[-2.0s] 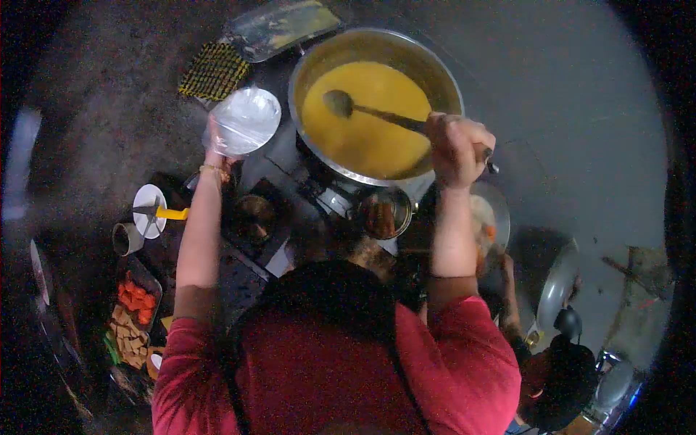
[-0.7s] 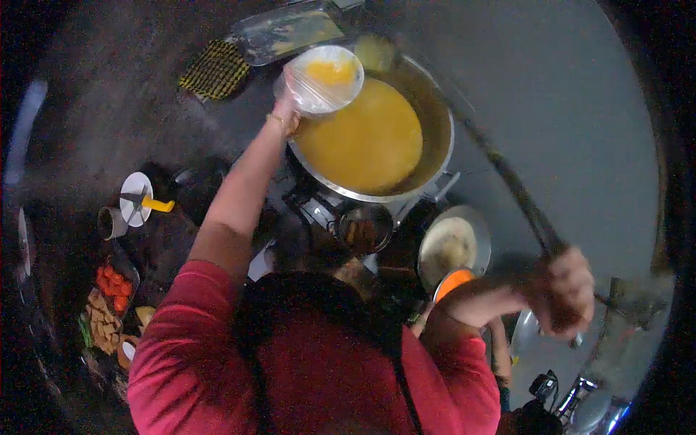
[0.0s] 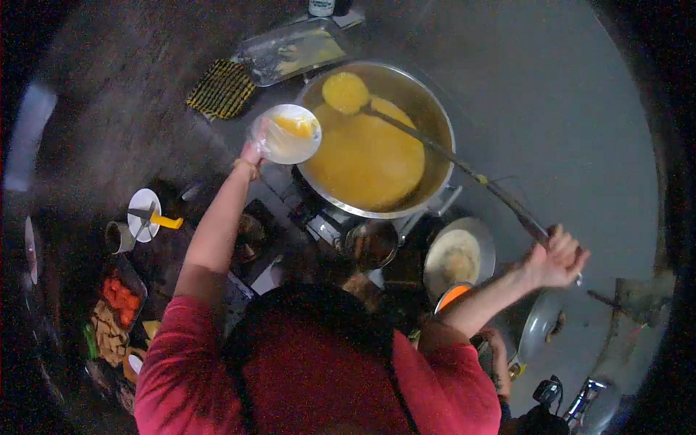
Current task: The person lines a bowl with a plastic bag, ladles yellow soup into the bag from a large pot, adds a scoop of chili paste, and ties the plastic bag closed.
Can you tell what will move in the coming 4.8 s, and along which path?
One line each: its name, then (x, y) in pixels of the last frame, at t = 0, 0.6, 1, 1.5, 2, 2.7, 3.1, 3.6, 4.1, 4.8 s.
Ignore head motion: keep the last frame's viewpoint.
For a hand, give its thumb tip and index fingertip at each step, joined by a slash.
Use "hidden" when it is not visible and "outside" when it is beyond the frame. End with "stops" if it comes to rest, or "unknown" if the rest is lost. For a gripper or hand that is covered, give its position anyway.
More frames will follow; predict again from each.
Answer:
white bowl with blue pattern: (288, 134) (334, 109) (289, 123) (323, 128) (319, 123) (142, 282) (125, 312) (135, 288) (120, 287) (132, 312)
long metal ladle: (457, 161) (497, 155) (423, 167) (476, 162) (478, 144) (283, 146) stops
clear plastic bag: (285, 134) (330, 109) (286, 122) (320, 128) (322, 121) (148, 274) (130, 309) (139, 286) (125, 284) (140, 306)
small metal spoon: (141, 226) (141, 226) (141, 226) (141, 226) (141, 226) (141, 226) (138, 235) (161, 216) (134, 240) (153, 214)
left hand: (261, 117)/(268, 123) (301, 95)/(313, 100) (261, 104)/(266, 106) (294, 111)/(304, 114) (286, 112)/(305, 110) (128, 281)/(134, 267) (114, 315)/(118, 306) (127, 298)/(128, 289) (113, 291)/(115, 281) (121, 300)/(130, 287)
right hand: (588, 248)/(567, 264) (584, 323)/(570, 317) (524, 181)/(511, 199) (605, 290)/(584, 301) (593, 254)/(574, 263) (194, 176)/(208, 164) (114, 240)/(113, 233) (139, 216)/(141, 217) (106, 258)/(107, 258) (107, 286)/(109, 282)

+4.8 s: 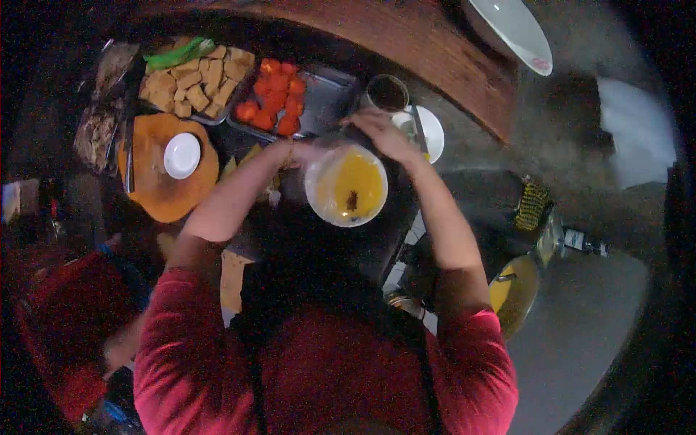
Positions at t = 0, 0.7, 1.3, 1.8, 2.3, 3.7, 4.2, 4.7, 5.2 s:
white bowl with blue pattern: (346, 186) (322, 228) stops
clear plastic bag: (344, 184) (340, 235) (337, 228) (340, 239) (320, 231) (319, 237) (329, 242) (336, 231) (330, 225)
left hand: (345, 151)/(351, 148) (316, 204)/(325, 212) (335, 229)/(326, 211) (334, 234)/(335, 220) (335, 225)/(330, 204) (334, 236)/(325, 203) (338, 247)/(339, 219) (339, 233)/(344, 225) (327, 247)/(332, 243)
right hand: (362, 120)/(362, 119) (351, 231)/(356, 230) (332, 198)/(338, 200) (324, 240)/(313, 207) (317, 237)/(307, 228) (321, 255)/(316, 224) (322, 241)/(317, 220) (353, 219)/(350, 216) (320, 218)/(319, 209)

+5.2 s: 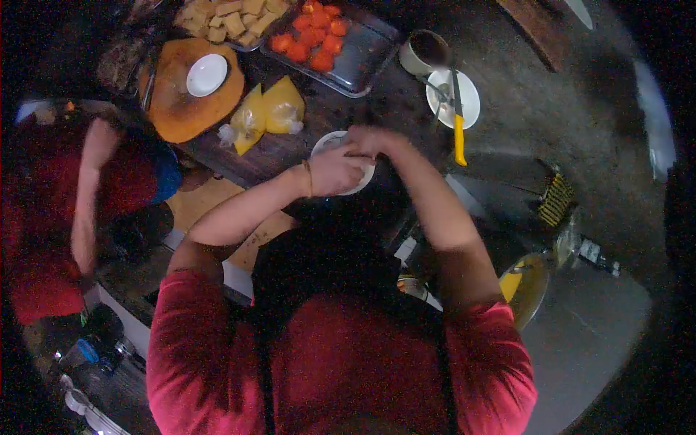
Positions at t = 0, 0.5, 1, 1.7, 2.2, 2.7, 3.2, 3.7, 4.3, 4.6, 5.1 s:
clear plastic bag: (352, 161) (343, 166) (335, 170) (339, 175) (339, 168) (284, 131) (279, 106) (304, 68) (280, 75) stops
clear plastic bag: hidden hidden hidden hidden hidden hidden hidden hidden (621, 116) (436, 153) (407, 153)
left hand: (345, 183)/(351, 179) (329, 159)/(334, 159) (327, 151)/(340, 150) (336, 150)/(354, 155) (321, 154)/(345, 163) (233, 146)/(268, 151) (232, 107)/(257, 108) (247, 43)/(278, 45) (365, 79)/(371, 79) (461, 142)/(457, 140) (396, 127)/(395, 135)
right hand: (343, 152)/(343, 145) (348, 165)/(340, 176) (355, 170)/(357, 173) (355, 173)/(360, 166) (346, 165)/(350, 147) (278, 158)/(269, 143) (499, 92)/(522, 74) unknown

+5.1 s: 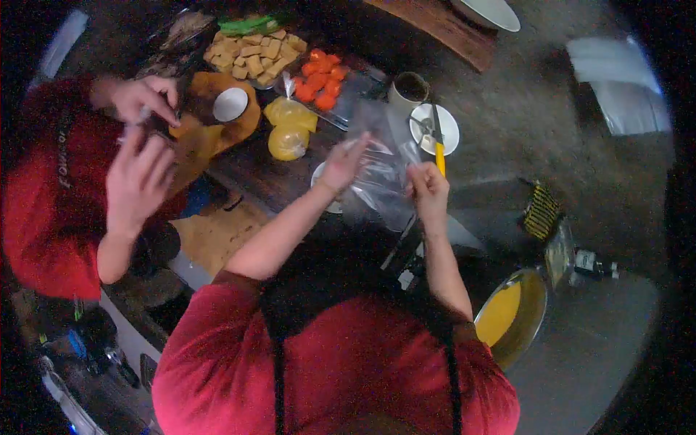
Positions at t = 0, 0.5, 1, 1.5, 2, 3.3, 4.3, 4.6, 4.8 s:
white bowl with blue pattern: (336, 187) (336, 187) (336, 187) (336, 187) (336, 187) (360, 152) (420, 153) (443, 181) (440, 183)
clear plastic bag: (381, 165) (332, 174) (308, 172) (338, 166) (324, 146) (367, 139) (423, 144) (450, 173) (463, 191)
left hand: (371, 145)/(373, 153) (326, 143)/(331, 143) (288, 132)/(282, 122) (328, 142)/(325, 143) (291, 145)/(303, 122) (356, 165)/(356, 159) (403, 139)/(411, 142) (436, 160)/(442, 159) (443, 168)/(449, 170)
right hand: (406, 170)/(407, 175) (391, 123)/(399, 103) (351, 137)/(352, 142) (353, 137)/(358, 133) (362, 173)/(373, 163) (378, 173)/(377, 175) (401, 154)/(422, 144) (462, 174)/(480, 171) (476, 210)/(488, 203)

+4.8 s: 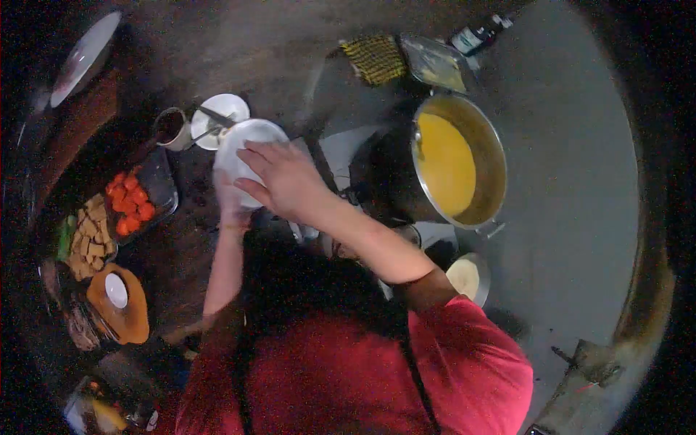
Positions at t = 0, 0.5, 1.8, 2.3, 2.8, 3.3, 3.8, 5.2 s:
white bowl with blue pattern: (252, 161) (270, 196) (375, 118) (383, 118) (412, 126) (440, 124) (418, 103) (419, 109)
long metal ladle: (419, 139) (418, 126) (521, 192) (503, 188) (527, 211) (556, 220) (495, 193) (492, 189)
clear plastic bag: (247, 163) (278, 193) (373, 117) (379, 117) (409, 124) (437, 123) (414, 102) (416, 109)
left hand: (223, 164)/(236, 152) (250, 187)/(252, 175) (368, 89)/(369, 93) (372, 91)/(368, 95) (402, 96)/(396, 97) (433, 95)/(437, 100) (413, 80)/(410, 80) (410, 85)/(409, 83)
right hand: (253, 178)/(257, 155) (406, 124)/(411, 120) (569, 227)/(559, 234) (555, 208)/(543, 214) (593, 298)/(575, 300) (588, 359)/(575, 351) (553, 217)/(540, 224) (551, 210)/(538, 220)

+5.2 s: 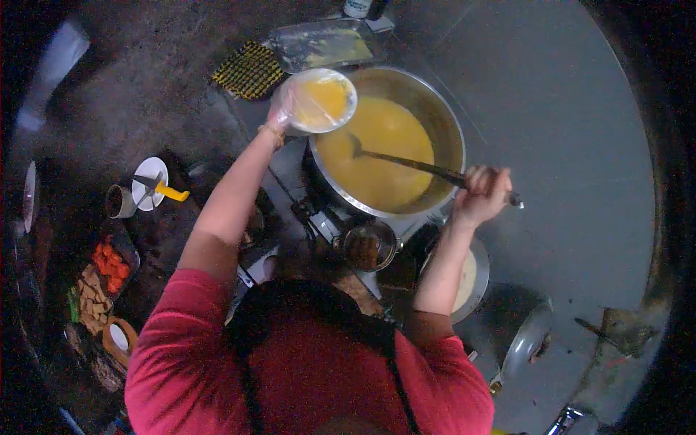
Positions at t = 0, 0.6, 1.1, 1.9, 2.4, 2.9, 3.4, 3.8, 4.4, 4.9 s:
white bowl with blue pattern: (321, 101) (329, 118) (332, 114) (173, 262) (157, 272) stops
long metal ladle: (422, 166) (483, 168) (491, 143) (288, 130) (295, 153) stops
clear plastic bag: (316, 102) (325, 118) (329, 115) (174, 263) (159, 272) (158, 272) (158, 272) (158, 272) (157, 274) (161, 278)
small metal spoon: (147, 194) (147, 194) (147, 194) (147, 194) (137, 203) (125, 203) (139, 198) (113, 224) (113, 222) (126, 215)
left hand: (292, 82)/(299, 78) (303, 101)/(306, 102) (299, 101)/(305, 103) (162, 266)/(157, 262) (150, 281)/(146, 280) (141, 290)/(141, 288) (144, 286)/(146, 282) (145, 283)/(145, 279) (148, 285)/(145, 278) (154, 291)/(150, 285)
right hand: (507, 173)/(491, 192) (606, 291)/(581, 297) (607, 267)/(586, 278) (216, 155)/(225, 137) (113, 199)/(116, 192) (115, 200)/(116, 199) (132, 182)/(134, 185) (144, 245)/(141, 246) (112, 238)/(110, 234) (141, 272)/(144, 271)

